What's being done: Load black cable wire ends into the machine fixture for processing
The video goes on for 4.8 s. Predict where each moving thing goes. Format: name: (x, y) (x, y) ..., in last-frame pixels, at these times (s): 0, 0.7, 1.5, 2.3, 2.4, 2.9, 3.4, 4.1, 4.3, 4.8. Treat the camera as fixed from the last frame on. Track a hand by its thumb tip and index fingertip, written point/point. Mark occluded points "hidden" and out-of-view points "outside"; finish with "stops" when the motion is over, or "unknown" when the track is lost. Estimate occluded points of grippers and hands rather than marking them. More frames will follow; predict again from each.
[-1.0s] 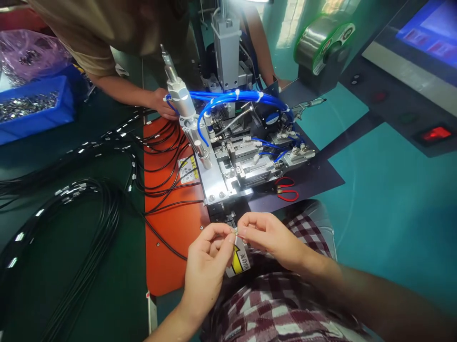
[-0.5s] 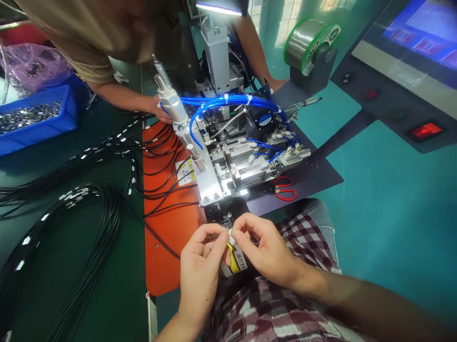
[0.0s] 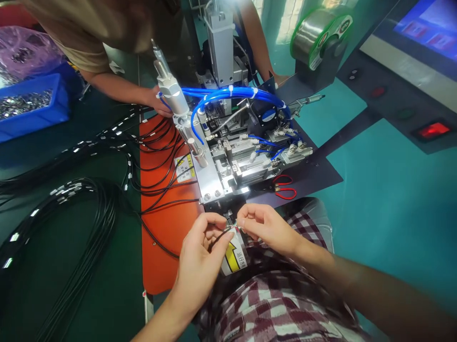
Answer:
left hand: (231, 230)/(228, 226) (214, 230)/(226, 215) stops
right hand: (235, 222)/(242, 228) (230, 209)/(236, 215) (232, 209)/(235, 214) (236, 211)/(236, 216) (235, 211)/(236, 216) (233, 211)/(234, 216) (235, 210)/(236, 215) (229, 210)/(229, 214) (233, 209)/(232, 214) (236, 211)/(236, 215)

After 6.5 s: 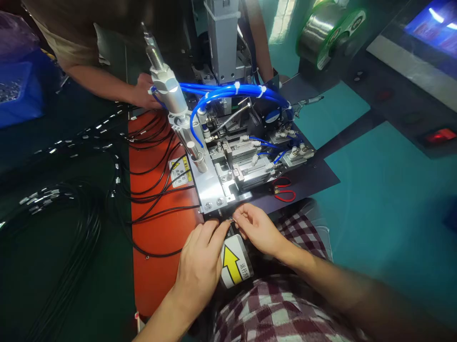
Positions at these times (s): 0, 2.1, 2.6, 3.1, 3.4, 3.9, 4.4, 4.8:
black cable with stripped wire ends: (149, 254) (158, 215) stops
black cable with stripped wire ends: hidden outside (118, 319) outside (134, 315) (140, 300) (139, 300) (140, 315)
left hand: (216, 239)/(228, 223) outside (111, 287)/(133, 252) (213, 304)/(227, 288) (234, 272)/(238, 248) (240, 257)/(237, 260) (241, 259)/(240, 263) (234, 269)/(237, 270)

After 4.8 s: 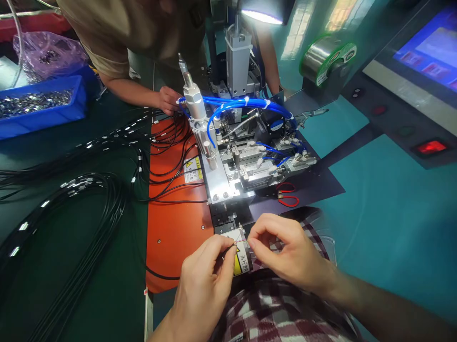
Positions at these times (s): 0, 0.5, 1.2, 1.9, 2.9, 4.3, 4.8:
black cable with stripped wire ends: (157, 275) (158, 275) (157, 268) (160, 262) (162, 259) stops
left hand: (235, 252)/(237, 253) (232, 249)/(235, 254) (231, 248)/(232, 250) (234, 247)/(232, 249) (226, 234)/(227, 241) (239, 245)/(236, 253) (239, 244)/(237, 252)
right hand: (250, 241)/(252, 248) (251, 244)/(245, 245) (236, 243)/(239, 250) (240, 241)/(238, 247) (233, 240)/(234, 254) (242, 243)/(245, 250) (240, 245)/(247, 252)

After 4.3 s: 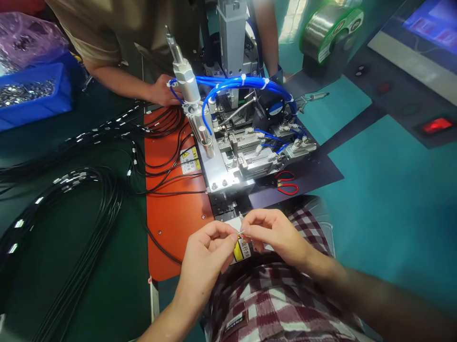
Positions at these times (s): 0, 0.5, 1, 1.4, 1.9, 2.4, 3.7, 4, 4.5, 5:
right hand: (242, 230)/(245, 237) (240, 231)/(247, 239) (242, 239)/(247, 247) (242, 234)/(247, 238) (249, 237)/(250, 242) (244, 232)/(250, 237) (240, 235)/(244, 238) (241, 233)/(245, 237) (242, 234)/(246, 238) (235, 249)/(237, 250)

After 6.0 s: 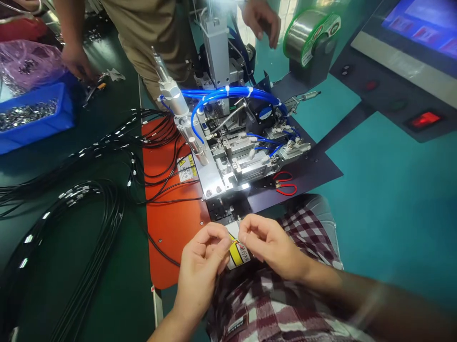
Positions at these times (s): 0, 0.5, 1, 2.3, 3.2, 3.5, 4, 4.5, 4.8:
left hand: (231, 237)/(230, 245) (225, 225)/(226, 228) (218, 219)/(228, 211) (217, 220)/(226, 210) (219, 220)/(228, 210) (218, 220)/(227, 210) (219, 221)/(227, 210) (215, 225)/(228, 210) (215, 225)/(227, 210)
right hand: (238, 238)/(246, 246) (235, 213)/(242, 220) (233, 205)/(238, 211) stops

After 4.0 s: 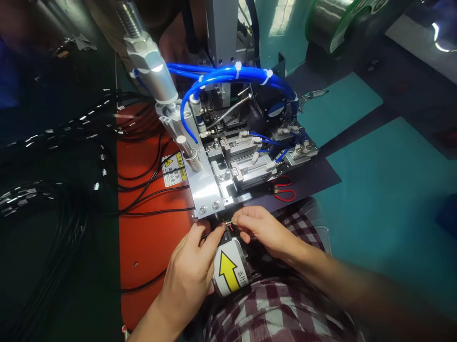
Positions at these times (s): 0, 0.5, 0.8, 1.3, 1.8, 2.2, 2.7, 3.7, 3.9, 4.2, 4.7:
right hand: (234, 221)/(236, 229) (234, 221)/(235, 227) (234, 220)/(236, 229) (232, 219)/(234, 225) (231, 218)/(233, 229) (233, 218)/(236, 227) (232, 218)/(233, 226) (228, 220)/(228, 220) (232, 218)/(231, 226) (229, 218)/(243, 230) (234, 225)/(234, 232)

